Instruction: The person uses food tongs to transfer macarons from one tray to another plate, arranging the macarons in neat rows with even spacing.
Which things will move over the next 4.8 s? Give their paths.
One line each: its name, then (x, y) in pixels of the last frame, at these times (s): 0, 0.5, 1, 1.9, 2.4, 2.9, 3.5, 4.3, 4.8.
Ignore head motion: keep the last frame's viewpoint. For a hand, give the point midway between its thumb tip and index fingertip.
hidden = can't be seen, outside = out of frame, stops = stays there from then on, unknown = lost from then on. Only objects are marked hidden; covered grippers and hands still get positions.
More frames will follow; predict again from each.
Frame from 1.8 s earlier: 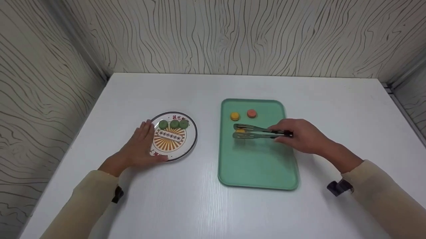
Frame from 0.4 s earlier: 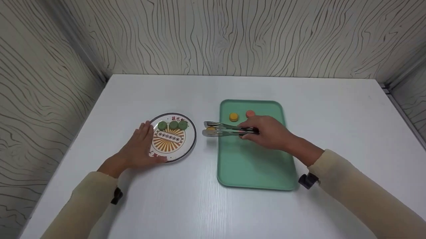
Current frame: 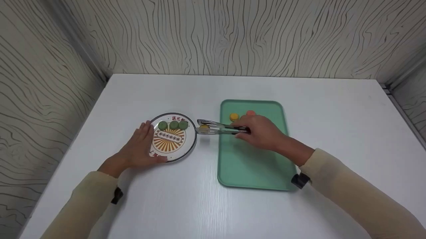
metal food tongs: (223, 129) (211, 130) (203, 130) (187, 130) (180, 131) (176, 133) stops
yellow macaron: (204, 128) (193, 130) (186, 129) (171, 130) (165, 130) (162, 133) (161, 134) stops
right hand: (238, 139) (227, 139) (218, 139) (204, 140) (196, 139) (193, 142) stops

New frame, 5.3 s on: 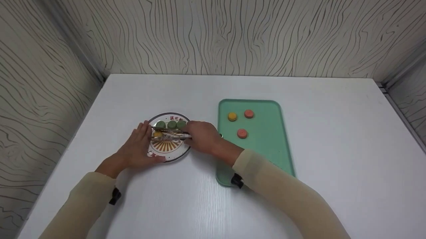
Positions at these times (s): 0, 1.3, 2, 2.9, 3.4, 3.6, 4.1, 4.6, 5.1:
metal food tongs: (171, 135) (181, 135) (191, 135) (210, 134) (225, 133) (231, 133) (242, 132) (252, 133) (256, 135)
right hand: (189, 144) (197, 142) (208, 143) (226, 144) (242, 146) (247, 144) (256, 142) (266, 143) (271, 146)

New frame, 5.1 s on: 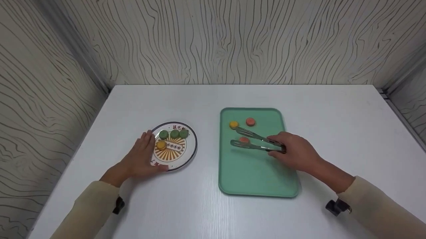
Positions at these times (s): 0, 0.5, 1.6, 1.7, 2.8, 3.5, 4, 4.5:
pink macaron: (244, 141) (244, 141) (244, 141) (244, 141) (243, 140) (241, 139) (240, 138) (236, 136)

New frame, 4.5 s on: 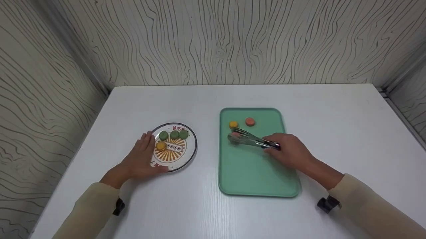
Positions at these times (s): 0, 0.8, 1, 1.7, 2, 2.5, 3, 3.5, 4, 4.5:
metal food tongs: (254, 141) (242, 138) (240, 137) (226, 138) (220, 138) (208, 141) (197, 143) (191, 142) (188, 143) (188, 145)
pink macaron: (236, 136) (224, 134) (221, 135) (208, 136) (202, 137) (191, 139) (180, 143) (175, 142) (174, 143) (174, 145)
right hand: (268, 152) (256, 150) (253, 150) (240, 149) (233, 150) (223, 152) (213, 154) (208, 152) (205, 152) (205, 154)

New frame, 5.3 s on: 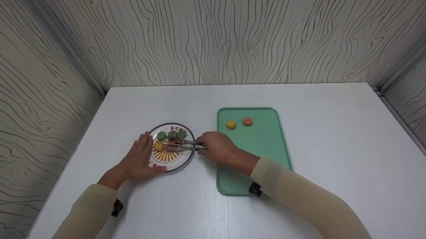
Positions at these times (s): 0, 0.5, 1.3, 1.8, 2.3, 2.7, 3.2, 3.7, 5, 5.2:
metal food tongs: (185, 145) (186, 145) (194, 146) (197, 146) (205, 141) (214, 136) (224, 133) (236, 131) (259, 126) (260, 126)
right hand: (203, 155) (203, 154) (211, 155) (215, 156) (222, 151) (230, 147) (238, 142) (251, 140) (273, 137) (275, 137)

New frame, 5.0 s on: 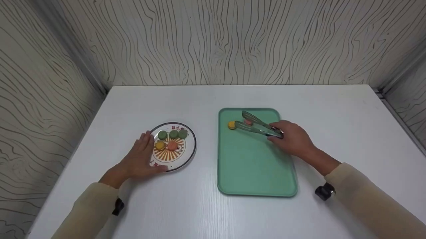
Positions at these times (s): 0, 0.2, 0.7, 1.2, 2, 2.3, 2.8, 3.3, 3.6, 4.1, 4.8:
metal food tongs: (260, 126) (261, 126) (264, 125) (263, 125) (262, 125) (262, 125) (262, 125) (259, 124) (254, 126) (247, 127) (234, 131)
pink macaron: (248, 121) (248, 121) (248, 121) (248, 121) (249, 121) (248, 120) (247, 121) (244, 120) (238, 120) (230, 122) (218, 128)
right hand: (274, 138) (276, 137) (278, 137) (277, 136) (277, 137) (276, 137) (276, 137) (274, 136) (268, 138) (260, 139) (248, 143)

